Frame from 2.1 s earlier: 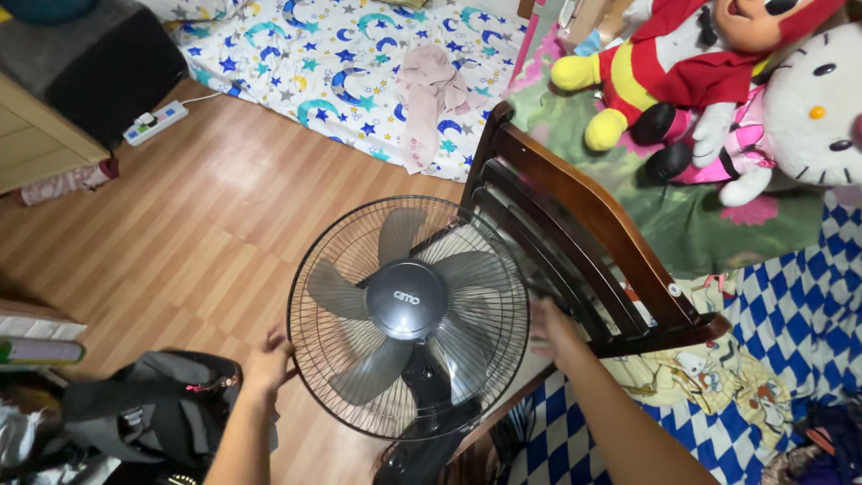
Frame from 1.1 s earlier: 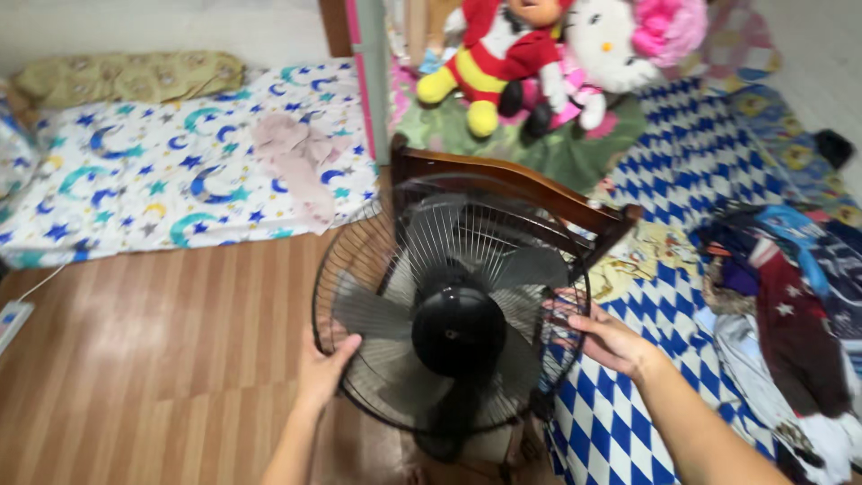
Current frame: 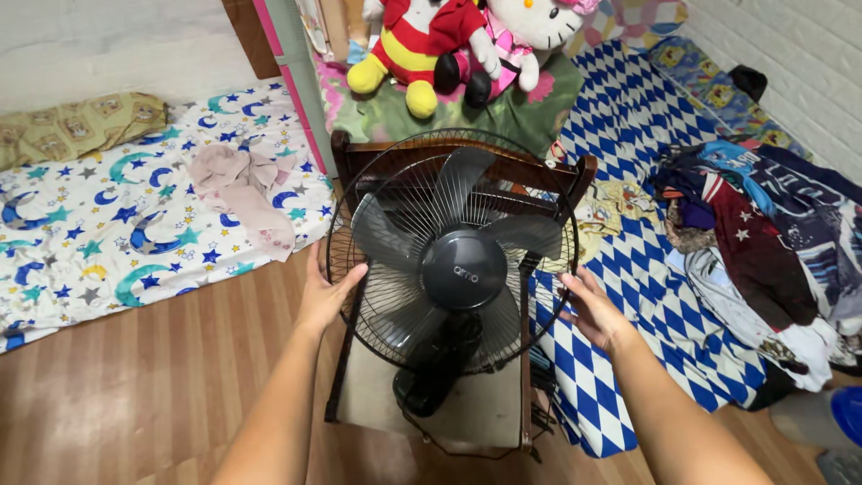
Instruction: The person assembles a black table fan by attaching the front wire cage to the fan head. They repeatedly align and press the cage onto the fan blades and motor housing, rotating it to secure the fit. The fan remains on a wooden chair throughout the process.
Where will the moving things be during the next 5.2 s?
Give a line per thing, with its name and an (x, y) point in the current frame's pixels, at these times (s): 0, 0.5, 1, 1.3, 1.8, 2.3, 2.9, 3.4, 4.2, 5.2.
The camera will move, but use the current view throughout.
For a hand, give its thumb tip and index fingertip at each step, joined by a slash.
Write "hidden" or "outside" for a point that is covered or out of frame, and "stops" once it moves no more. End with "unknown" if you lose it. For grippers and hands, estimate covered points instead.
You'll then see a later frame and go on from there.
black table fan with wire cage: (459, 272) (461, 269) (475, 309) stops
left hand: (363, 269)/(316, 241) (366, 277)/(308, 258) (357, 330)/(374, 308) (241, 436)/(361, 303) (201, 484)/(299, 322) (281, 398)/(345, 306) (383, 324)/(396, 280) (382, 311)/(419, 266) (396, 250)/(390, 214) (460, 348)/(463, 285)
right hand: (566, 277)/(563, 266) (600, 275)/(602, 267) (581, 322)/(535, 315) (730, 363)/(582, 300) outside/(652, 273) (807, 368)/(631, 282) (806, 345)/(634, 270) (780, 337)/(614, 267) (670, 249)/(567, 223) (491, 329)/(503, 268)

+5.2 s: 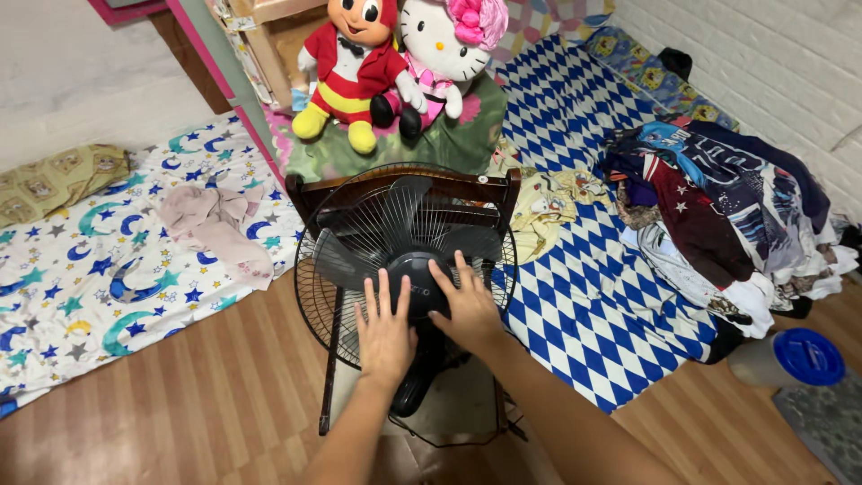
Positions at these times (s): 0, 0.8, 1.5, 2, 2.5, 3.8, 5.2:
left hand: (411, 332)/(404, 276) (213, 392)/(311, 329) (263, 361)/(332, 356) (130, 452)/(278, 311) (159, 405)/(280, 314) (197, 362)/(241, 331) (248, 305)/(290, 288)
right hand: (434, 311)/(436, 257) (573, 295)/(495, 292) (566, 294)/(477, 318) (621, 298)/(485, 263) (579, 304)/(483, 263) (570, 287)/(501, 275) (508, 263)/(477, 261)

